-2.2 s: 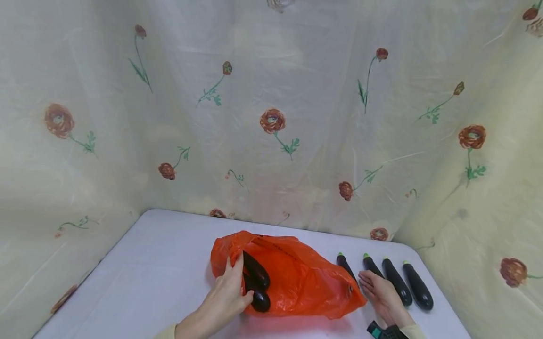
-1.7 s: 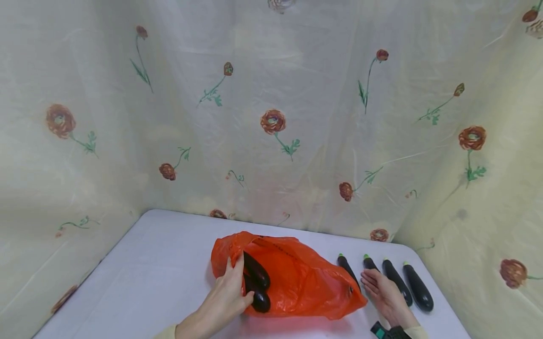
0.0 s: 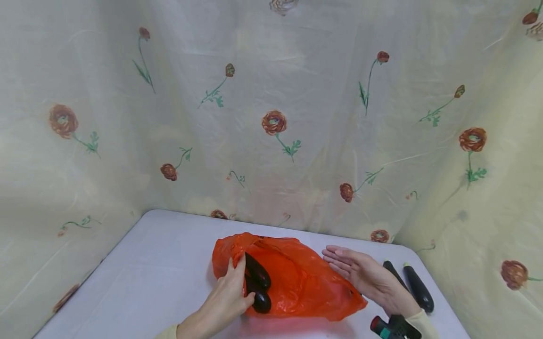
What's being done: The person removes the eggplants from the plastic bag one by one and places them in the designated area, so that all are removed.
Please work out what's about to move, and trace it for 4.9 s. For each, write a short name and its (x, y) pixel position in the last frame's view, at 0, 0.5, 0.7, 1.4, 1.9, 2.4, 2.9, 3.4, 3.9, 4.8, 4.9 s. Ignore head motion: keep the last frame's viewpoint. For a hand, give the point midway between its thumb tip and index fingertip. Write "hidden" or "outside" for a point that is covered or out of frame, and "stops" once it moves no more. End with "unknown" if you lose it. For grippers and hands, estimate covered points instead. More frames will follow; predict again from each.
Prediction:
right hand: (336, 242) (314, 251) (307, 252) (284, 255) (281, 250) (278, 248) (268, 249) (261, 262) (264, 261) (275, 266) (276, 267)

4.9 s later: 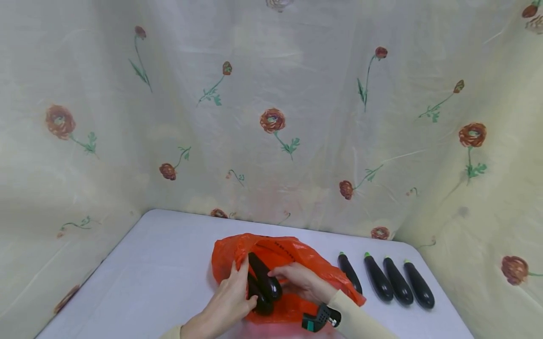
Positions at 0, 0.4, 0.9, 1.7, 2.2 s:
dark purple eggplant: (266, 277) (271, 280) (280, 287) (313, 295) (356, 282)
right hand: (277, 265) (282, 270) (291, 277) (322, 284) (363, 274)

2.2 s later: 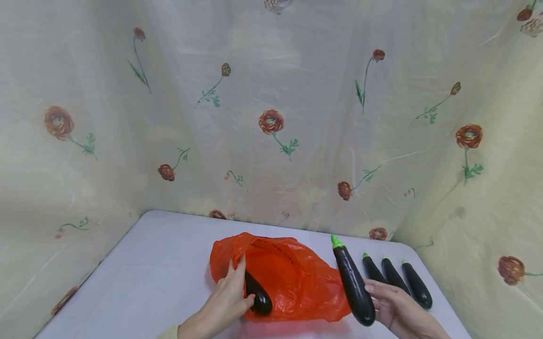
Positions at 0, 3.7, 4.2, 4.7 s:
dark purple eggplant: (354, 282) (368, 325) stops

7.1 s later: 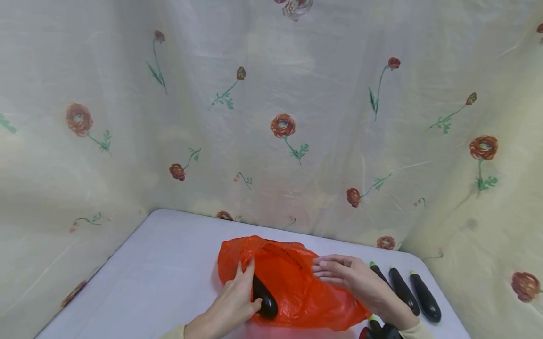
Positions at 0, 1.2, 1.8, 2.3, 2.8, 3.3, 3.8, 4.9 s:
dark purple eggplant: (265, 299) (265, 299) (265, 299) (265, 299) (266, 302) (267, 294) (273, 290) (299, 304)
right hand: (320, 255) (275, 264) (272, 266) (266, 268) (262, 274) (268, 274) (276, 272) (304, 284)

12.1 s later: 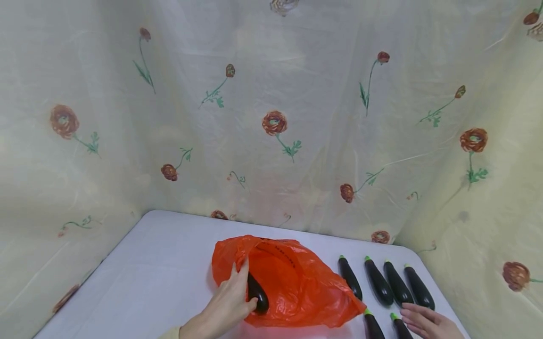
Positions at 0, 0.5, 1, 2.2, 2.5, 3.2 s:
right hand: (399, 298) (382, 282) (363, 271) (299, 265) (287, 266) (273, 267)

